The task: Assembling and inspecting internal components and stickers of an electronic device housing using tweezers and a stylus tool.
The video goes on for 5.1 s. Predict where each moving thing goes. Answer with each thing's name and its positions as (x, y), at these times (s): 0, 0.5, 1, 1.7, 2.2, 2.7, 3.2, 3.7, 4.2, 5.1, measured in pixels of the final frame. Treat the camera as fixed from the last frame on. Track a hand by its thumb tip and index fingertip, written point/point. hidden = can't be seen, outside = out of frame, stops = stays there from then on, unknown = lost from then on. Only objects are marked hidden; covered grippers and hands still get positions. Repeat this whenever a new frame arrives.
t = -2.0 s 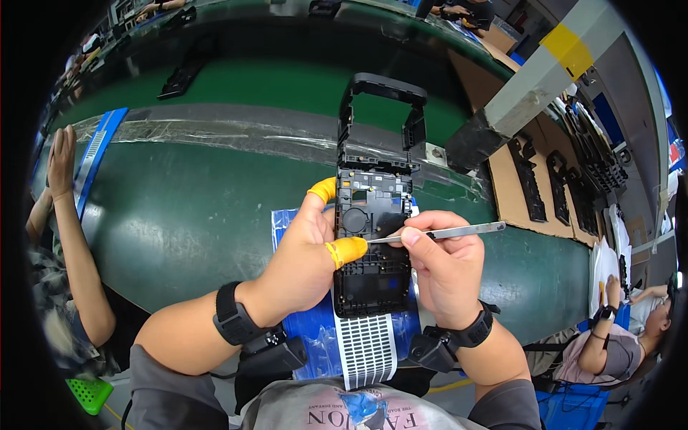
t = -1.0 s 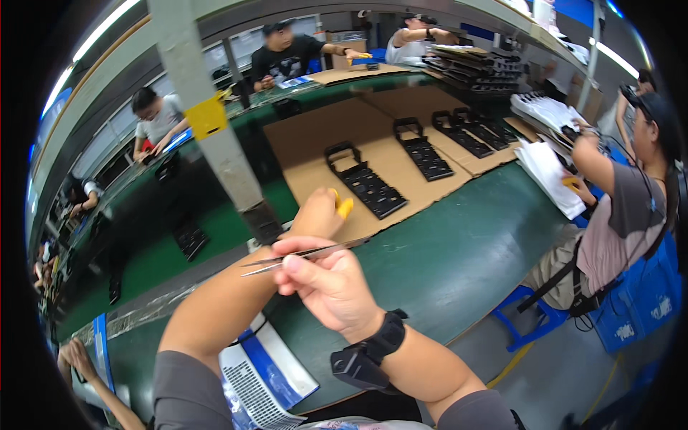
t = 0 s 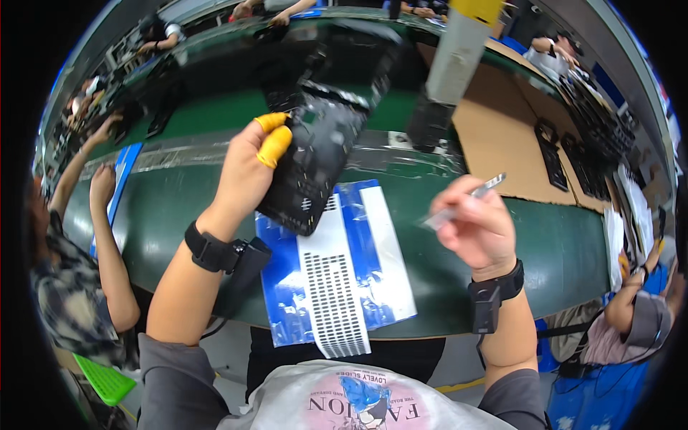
metal tweezers: (468, 200) (362, 191) (372, 192) (366, 209) (368, 209) (369, 203) (369, 202) (371, 203) (362, 192) (371, 201)
black plastic device housing: (323, 138) (256, 140) (253, 146) (292, 177) (282, 174) (280, 170) (272, 168) (265, 166) (217, 142) (231, 181)
left hand: (295, 135)/(299, 125) (244, 136)/(247, 133) (241, 137)/(247, 134) (280, 171)/(297, 162) (281, 170)/(297, 160) (301, 208)/(297, 158) (301, 209)/(297, 159) (308, 215)/(299, 158) (226, 140)/(217, 117) (288, 173)/(307, 166)
right hand: (472, 206)/(459, 203) (336, 199)/(336, 197) (346, 200)/(345, 195) (346, 214)/(347, 200) (348, 212)/(348, 201) (352, 207)/(350, 196) (349, 206)/(348, 196) (350, 206)/(349, 196) (340, 196)/(339, 191) (358, 201)/(360, 187)

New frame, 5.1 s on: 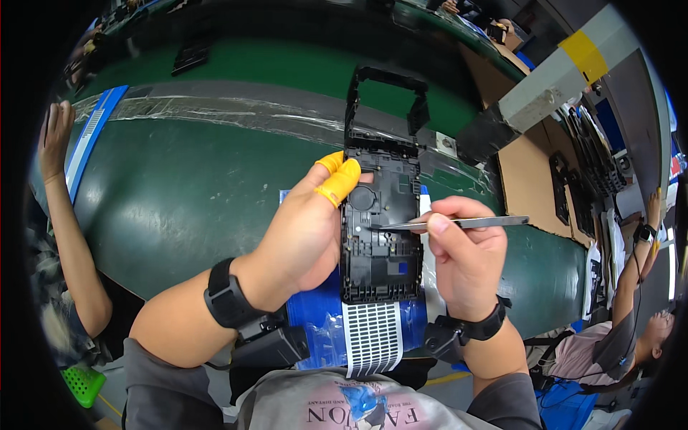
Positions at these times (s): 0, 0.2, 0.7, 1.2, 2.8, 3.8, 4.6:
metal tweezers: (454, 224) (452, 226) (450, 223) (449, 221) (576, 294) (477, 191) (439, 201)
black plastic device housing: (383, 202) (387, 202) (387, 202) (385, 200) (233, 54) stops
black plastic device housing: (559, 191) (559, 191) (559, 191) (559, 191) (565, 194) (433, 106) (388, 107)
left hand: (350, 161)/(371, 156) (360, 168)/(381, 156) (361, 168)/(380, 155) (375, 191)/(377, 154) (550, 178)/(540, 175) (302, 103)/(323, 63) (311, 105)/(312, 87)
right hand: (440, 221)/(440, 203) (432, 224)/(430, 206) (432, 222)/(428, 206) (428, 218)/(426, 203) (579, 277)/(584, 274) (445, 191)/(440, 191) (417, 201)/(415, 192)

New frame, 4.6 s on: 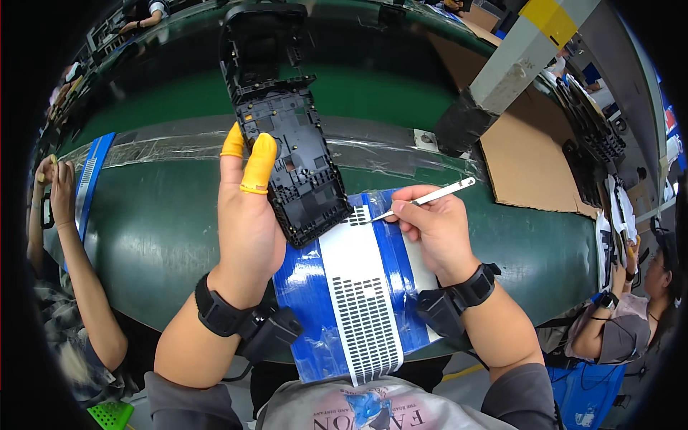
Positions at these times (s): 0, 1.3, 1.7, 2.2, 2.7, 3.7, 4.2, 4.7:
metal tweezers: (421, 201) (429, 233) (432, 229) (411, 198) (408, 200) (433, 222) stops
black plastic device housing: (287, 145) (352, 200) (356, 193) (248, 139) (259, 147) (366, 209) stops
left hand: (265, 137)/(267, 116) (323, 189)/(338, 163) (360, 252)/(335, 160) (239, 125)/(232, 103) (229, 125)/(244, 112) (325, 190)/(347, 167) (328, 191)/(349, 169) (355, 219)/(349, 175)
right hand: (398, 204)/(396, 196) (405, 239)/(403, 220) (413, 233)/(407, 214) (383, 204)/(381, 195) (382, 207)/(379, 196) (416, 226)/(413, 206) (412, 229)/(410, 208) (411, 228)/(409, 210)

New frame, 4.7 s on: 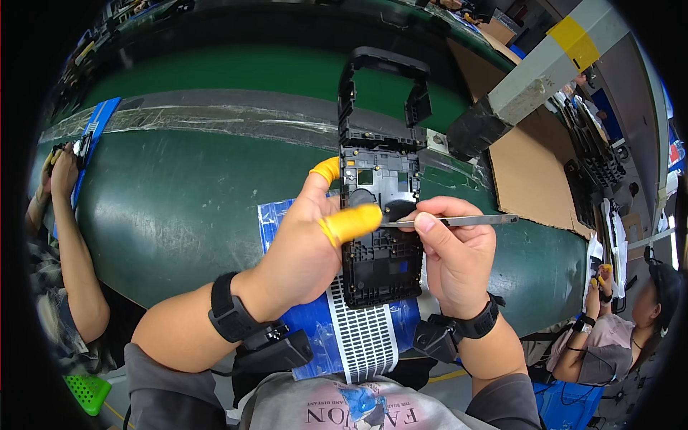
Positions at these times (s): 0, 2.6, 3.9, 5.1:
metal tweezers: (447, 221) (460, 169) hidden (422, 189)
black plastic device housing: (578, 193) (578, 193) (583, 224) (296, 151)
right hand: (424, 222)/(423, 204) (433, 171)/(431, 166) (484, 199)/(478, 199) (397, 192)/(395, 185)

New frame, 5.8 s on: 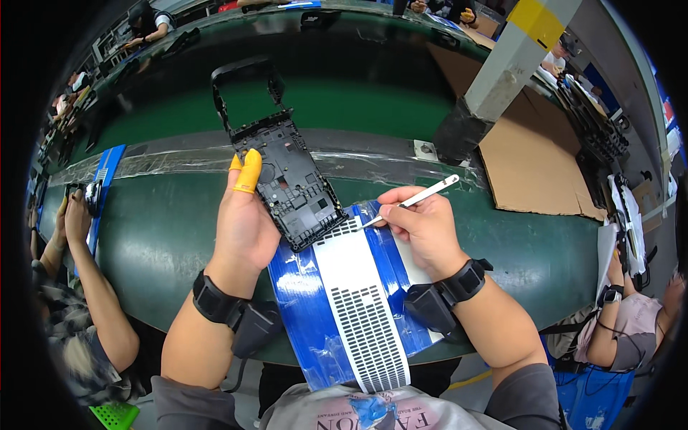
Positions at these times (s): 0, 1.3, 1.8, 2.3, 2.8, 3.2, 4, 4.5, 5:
metal tweezers: (411, 202) (417, 235) (422, 227) (405, 207) (406, 207) (433, 213) (420, 232) (419, 233) (432, 190)
black plastic device housing: (279, 170) (335, 211) (327, 199) (245, 159) (253, 162) (287, 172) (333, 192) (370, 209) (355, 182)
left hand: (251, 156)/(269, 143) (319, 208)/(335, 179) (340, 247)/(316, 167) (204, 155)/(224, 131) (224, 163)/(235, 138) (246, 165)/(278, 143) unknown
right hand: (386, 209)/(382, 200) (392, 242)/(387, 226) (406, 229)/(402, 211) (375, 214)/(371, 206) (374, 217)/(370, 209) (413, 219)/(408, 204) (389, 240)/(385, 221) (386, 240)/(381, 223) (417, 187)/(413, 182)

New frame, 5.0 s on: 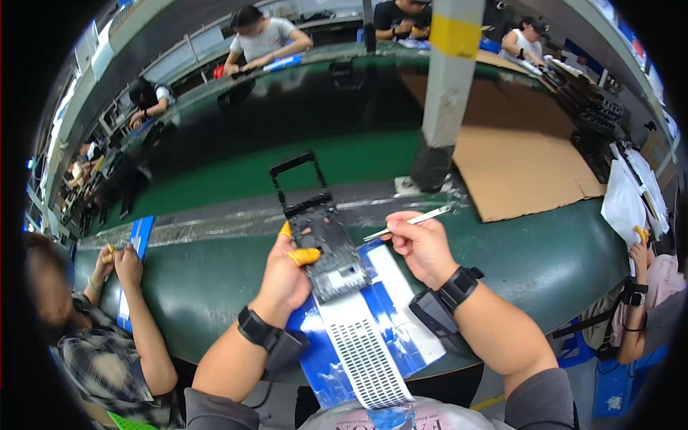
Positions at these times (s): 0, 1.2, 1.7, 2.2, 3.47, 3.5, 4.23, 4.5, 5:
metal tweezers: (409, 223) (402, 226) (388, 247) (387, 246) stops
black plastic device housing: (320, 236) (258, 151) (258, 151) (258, 151) hidden hidden hidden hidden hidden
left hand: (317, 244)/(315, 213) (306, 263)/(314, 236) (325, 290)/(331, 248) (326, 299)/(332, 251) (305, 281)/(324, 247) (305, 281)/(324, 248) (301, 288)/(330, 264) (300, 299)/(332, 275) (294, 289)/(319, 258)
right hand: (393, 223)/(390, 220) (381, 232)/(379, 228) (361, 260)/(360, 255) (363, 256)/(363, 251) stops

